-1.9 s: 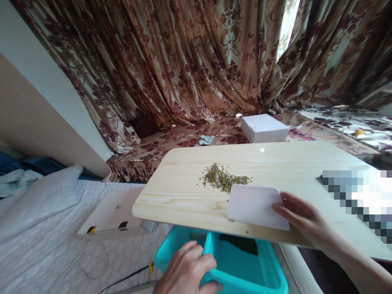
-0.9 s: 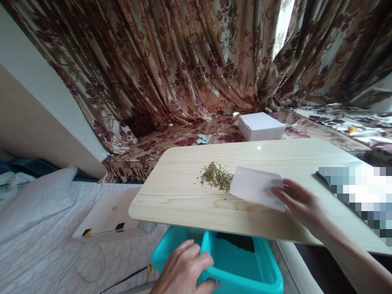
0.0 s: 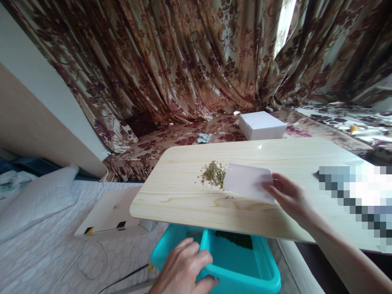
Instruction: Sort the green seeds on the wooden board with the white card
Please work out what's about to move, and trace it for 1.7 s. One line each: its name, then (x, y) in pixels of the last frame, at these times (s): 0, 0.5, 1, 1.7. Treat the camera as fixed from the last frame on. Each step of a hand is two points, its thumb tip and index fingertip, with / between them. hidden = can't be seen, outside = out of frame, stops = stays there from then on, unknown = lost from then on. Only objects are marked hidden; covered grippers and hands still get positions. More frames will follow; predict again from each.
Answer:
white plastic card: (249, 182) (254, 185) (246, 183) (237, 221)
turquoise two-compartment bin: (216, 259) (215, 258) (213, 258) (206, 256)
left hand: (207, 282)/(208, 270) (210, 286)/(208, 269) (206, 282)/(207, 268) (200, 283)/(200, 269)
right hand: (263, 182)/(263, 179) (268, 185)/(269, 182) (259, 182)/(259, 180) (253, 215)/(248, 211)

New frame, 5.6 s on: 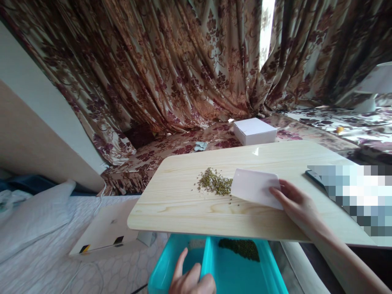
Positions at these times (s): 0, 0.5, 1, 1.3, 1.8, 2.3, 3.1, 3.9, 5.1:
white plastic card: (257, 189) (262, 192) (260, 193) (258, 189) (255, 197) (254, 191) (255, 201) (249, 186) (239, 192)
turquoise two-compartment bin: hidden hidden hidden (220, 271) (220, 271) (217, 271) (215, 269) (217, 270) (213, 267)
pile of green seeds: (215, 182) (216, 182) (215, 182) (214, 182) (213, 182) (212, 183) (212, 183) (211, 181) (206, 181)
right hand: (271, 187)/(270, 183) (277, 187)/(274, 185) (276, 187)/(274, 186) (272, 187)/(272, 184) (267, 191)/(267, 188) (267, 189)/(271, 187) (270, 199)/(272, 195) (262, 184)/(264, 183) (249, 189)/(252, 189)

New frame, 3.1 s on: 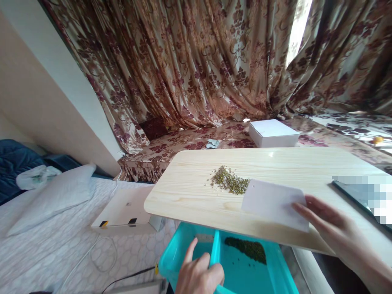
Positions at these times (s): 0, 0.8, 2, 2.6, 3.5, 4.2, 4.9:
white plastic card: (274, 204) (269, 188) (257, 193) (279, 196) (270, 191) (268, 190) (269, 194)
left hand: (218, 279)/(215, 284) (217, 280)/(215, 284) (210, 278)/(210, 283) (215, 277)/(214, 283) outside/(218, 291) stops
right hand: (292, 205)/(294, 201) (284, 188)/(286, 187) (269, 191)/(272, 193) (296, 198)/(300, 195) (286, 192)/(286, 190) (284, 191)/(284, 189) (284, 194)/(284, 192)

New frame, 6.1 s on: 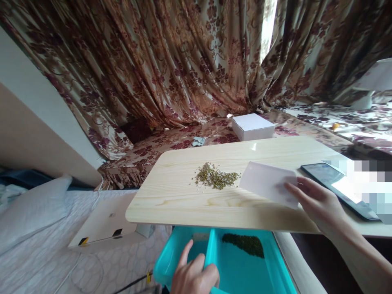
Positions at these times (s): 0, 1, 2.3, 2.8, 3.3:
white plastic card: (269, 183) (247, 178) (251, 184) (244, 189) (253, 206)
turquoise two-compartment bin: (222, 264) (220, 264) (217, 264) (213, 259) (209, 255)
left hand: (214, 279)/(209, 286) (212, 277)/(207, 285) (221, 284)/(204, 286) unknown
right hand: (284, 182)/(286, 179) (258, 176)/(259, 176) (262, 181)/(264, 180) (257, 185)/(257, 183) (269, 204)/(268, 197)

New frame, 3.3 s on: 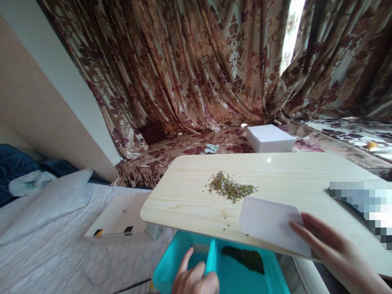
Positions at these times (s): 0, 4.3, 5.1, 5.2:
white plastic card: (273, 224) (281, 198) stops
turquoise two-compartment bin: (220, 270) (231, 281) stops
left hand: (207, 285)/(208, 292) outside stops
right hand: (292, 225)/(290, 217) (299, 201)/(297, 196) stops

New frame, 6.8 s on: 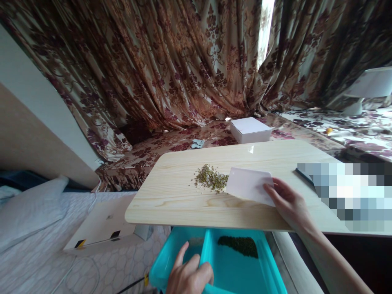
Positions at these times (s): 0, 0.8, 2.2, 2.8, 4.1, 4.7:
white plastic card: (250, 185) (244, 182) (235, 184) (230, 188) (241, 181) (238, 184)
pile of green seeds: (211, 178) (208, 178) (204, 177) (203, 176) (207, 178) (206, 177)
left hand: (209, 277)/(205, 285) (219, 289)/(203, 285) outside/(203, 284) outside/(201, 283) outside/(201, 284) (210, 279)/(199, 281)
right hand: (262, 184)/(263, 180) (257, 182)/(256, 179) (247, 185)/(246, 181) (242, 187)/(239, 184) (251, 180)/(251, 178) (250, 182)/(250, 180)

